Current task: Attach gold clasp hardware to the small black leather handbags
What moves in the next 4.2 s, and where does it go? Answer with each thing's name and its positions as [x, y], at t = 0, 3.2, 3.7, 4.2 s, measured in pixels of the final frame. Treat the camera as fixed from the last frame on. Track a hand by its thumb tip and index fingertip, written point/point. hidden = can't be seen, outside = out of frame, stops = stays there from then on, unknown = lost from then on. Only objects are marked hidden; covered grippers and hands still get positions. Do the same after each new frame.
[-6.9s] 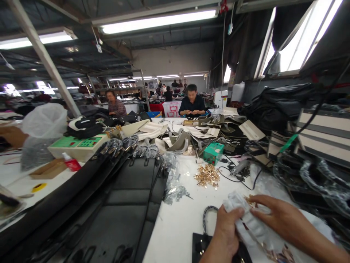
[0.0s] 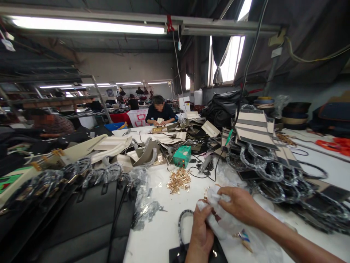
small white tissue packet: [208, 215] outside [236, 233] [239, 231]
left hand: [210, 207]/[209, 205] [206, 259]/[208, 240] [236, 232]/[235, 225] [235, 228]/[237, 223]

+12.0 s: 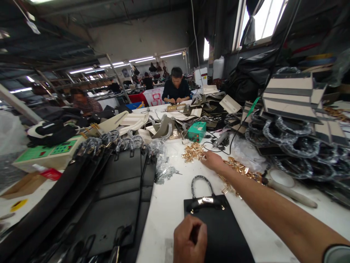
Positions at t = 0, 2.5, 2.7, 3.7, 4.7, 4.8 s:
small black leather handbag: [216, 230] [216, 230] [216, 230] [216, 230] [216, 247] [218, 249]
gold clasp piece: [203, 156] hidden [197, 221] [197, 211] [217, 214] [219, 213]

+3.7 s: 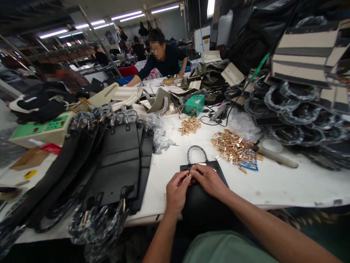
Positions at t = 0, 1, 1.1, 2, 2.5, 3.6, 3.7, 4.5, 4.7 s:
small black leather handbag: [201, 201] [210, 201] [212, 202] [207, 188] [204, 189] stops
gold clasp piece: [190, 173] [208, 174] [209, 174] [212, 160] [208, 161] stops
left hand: [190, 178]/[190, 173] [192, 172]/[189, 168] [192, 171]/[189, 169] [184, 162]/[198, 159] [185, 164]/[198, 161] [187, 164]/[198, 162] stops
right hand: [191, 172]/[191, 178] [210, 178]/[208, 177] [211, 176]/[208, 174] [215, 162]/[211, 159] [210, 164]/[206, 161] [210, 165]/[206, 163] [211, 165]/[206, 163] [208, 168]/[208, 167] [207, 167]/[206, 164]

